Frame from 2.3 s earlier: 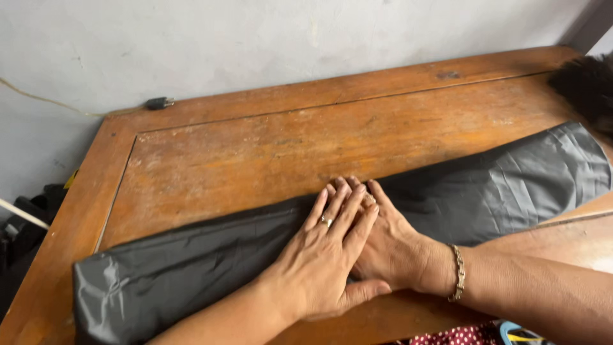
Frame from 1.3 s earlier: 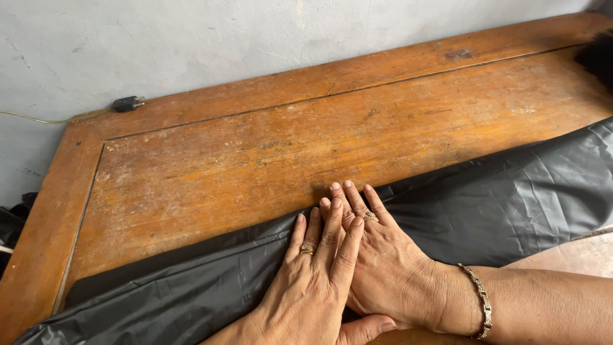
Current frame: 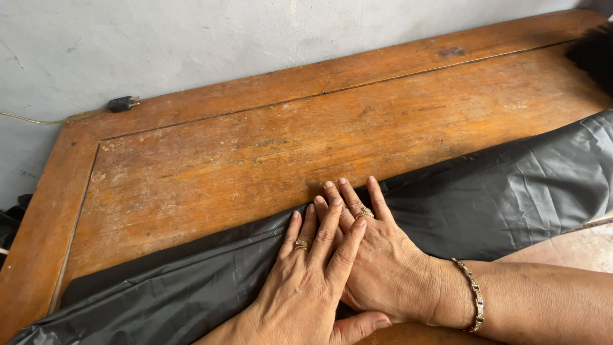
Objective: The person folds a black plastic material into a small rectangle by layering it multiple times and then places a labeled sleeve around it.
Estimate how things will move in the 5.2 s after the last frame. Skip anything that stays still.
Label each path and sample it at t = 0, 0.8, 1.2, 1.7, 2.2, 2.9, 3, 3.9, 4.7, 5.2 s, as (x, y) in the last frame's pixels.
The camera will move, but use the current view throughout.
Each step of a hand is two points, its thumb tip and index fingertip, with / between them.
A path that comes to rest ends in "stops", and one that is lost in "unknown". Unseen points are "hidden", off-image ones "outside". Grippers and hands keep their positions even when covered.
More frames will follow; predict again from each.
black plastic sheet: (359, 249) (360, 251) (366, 247) (396, 227) (396, 227) (396, 227) (396, 227) (330, 245) stops
left hand: (388, 323)/(365, 219) (393, 341)/(365, 221) (370, 308)/(357, 223) (354, 267)/(331, 254) (343, 272)/(343, 253) (330, 251)/(330, 245) (328, 251)/(328, 241) (292, 221)/(283, 198) (281, 219)/(266, 228) (283, 211)/(275, 184)
right hand: (319, 270)/(310, 207) (316, 274)/(307, 213) (311, 290)/(292, 223) (331, 295)/(294, 255) (320, 305)/(299, 260) (312, 298)/(283, 259) (307, 295)/(285, 249) (331, 219)/(328, 173) (336, 208)/(348, 199) (335, 194)/(341, 183)

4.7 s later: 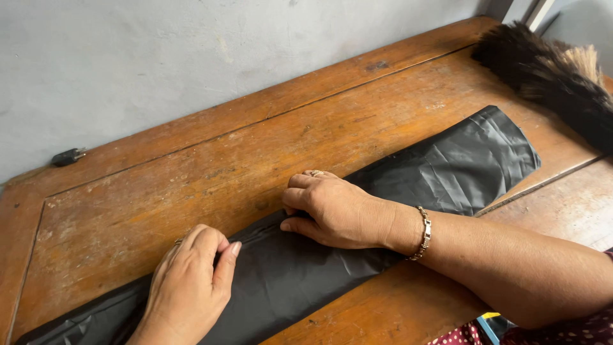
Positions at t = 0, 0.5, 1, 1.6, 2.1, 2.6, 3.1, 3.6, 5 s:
black plastic sheet: (283, 261) (281, 262) (298, 257) (318, 261) (318, 257) (298, 277) (292, 266) (301, 269) (277, 307)
left hand: (236, 247)/(221, 259) (236, 239)/(226, 214) (265, 278)/(228, 240) outside outside (264, 299)/(235, 255) (254, 292)/(236, 252) (261, 293)/(245, 253) (251, 306)/(238, 261)
right hand: (283, 227)/(294, 217) (283, 214)/(288, 203) (285, 217)/(286, 206) (292, 225)/(295, 220) (288, 228)/(296, 224) (275, 218)/(297, 202) (371, 170)/(372, 137) (412, 154)/(434, 94) outside/(268, 260)

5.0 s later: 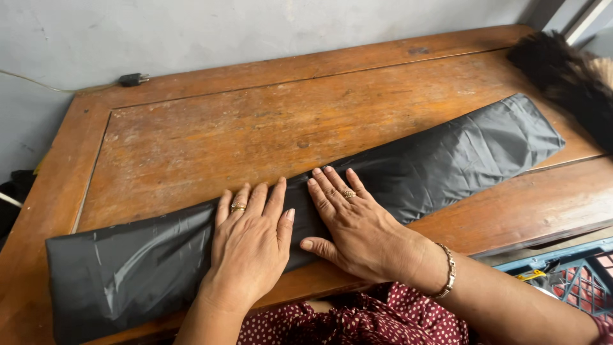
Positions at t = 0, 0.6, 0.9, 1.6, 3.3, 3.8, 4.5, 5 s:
black plastic sheet: (311, 218) (328, 213) (315, 213) (315, 213) (277, 232) (285, 227) (309, 239) (312, 240)
left hand: (291, 213)/(282, 179) (173, 226)/(168, 202) (105, 247)/(107, 234) (61, 303)/(55, 324) unknown
right hand: (301, 246)/(309, 182) (300, 246)/(306, 185) (303, 246)/(307, 183) (305, 247)/(306, 185) (280, 326)/(257, 277) (286, 320)/(269, 259) outside/(286, 302) outside/(299, 315)

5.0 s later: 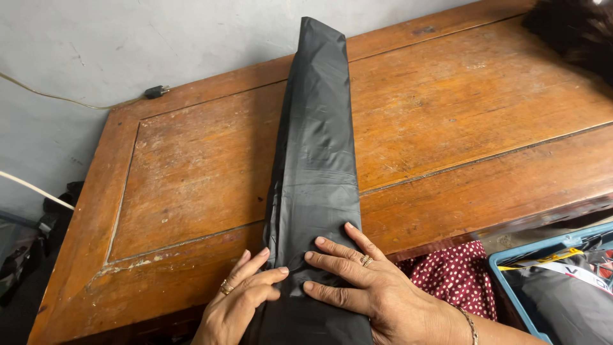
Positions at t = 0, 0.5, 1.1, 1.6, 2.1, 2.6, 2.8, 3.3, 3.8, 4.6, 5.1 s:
black plastic sheet: (314, 220) (310, 228) (303, 178) (296, 177) (298, 209) (295, 198) (288, 190) (288, 188) (303, 189) (323, 195) (345, 183)
left hand: (277, 341)/(278, 301) (265, 290)/(279, 282) (288, 256)/(277, 259) (268, 241)/(260, 261) (225, 262)/(241, 269) (237, 236)/(196, 253) (233, 228)/(200, 250) (226, 225)/(195, 240) (228, 228)/(206, 249) (233, 184)/(222, 186) (280, 178)/(262, 146)
right hand: (340, 330)/(305, 288) (347, 328)/(325, 286) (346, 255)/(353, 215) (353, 221)/(367, 242) (385, 189)/(377, 143) (331, 143)/(321, 147) (323, 148)/(309, 147) (310, 155)/(294, 149) (305, 153)/(308, 157) (318, 162)/(322, 159) (323, 156)/(331, 155)

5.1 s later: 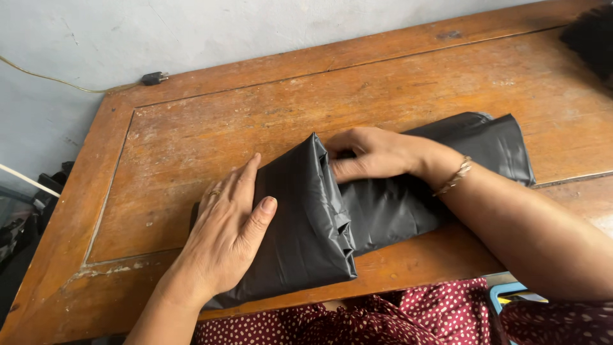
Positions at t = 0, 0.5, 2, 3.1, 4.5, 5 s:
black plastic sheet: (345, 206) (367, 207) (348, 175) (343, 161) (367, 174) (374, 182)
left hand: (272, 201)/(257, 156) (295, 202)/(277, 147) (322, 223)/(271, 144) (338, 190)/(279, 136) (335, 212)/(289, 132) (339, 206)/(292, 128)
right hand: (323, 173)/(333, 169) (355, 202)/(346, 185) (311, 214)/(321, 184) (346, 130)/(347, 124) (350, 169)/(366, 150) (349, 154)/(357, 148)

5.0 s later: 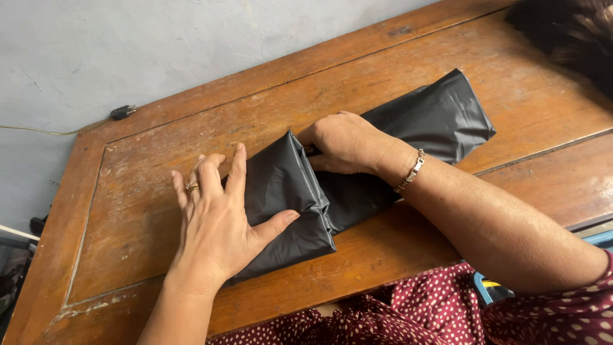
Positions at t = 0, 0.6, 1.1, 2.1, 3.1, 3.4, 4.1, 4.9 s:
black plastic sheet: (330, 187) (339, 192) (340, 194) (343, 190) (339, 185) (340, 184) (341, 185) (332, 192)
left hand: (295, 216)/(239, 147) (330, 215)/(282, 144) (328, 223)/(278, 146) (337, 200)/(305, 150) (340, 189)/(303, 145) (340, 187)/(304, 145) (343, 189)/(305, 146) (337, 204)/(283, 146)
right hand: (307, 163)/(314, 155) (313, 162)/(309, 164) (309, 169)/(321, 167) (326, 126)/(352, 138) (367, 140)/(364, 111) (367, 144)/(367, 114) (363, 153)/(367, 114) (321, 218)/(301, 179)

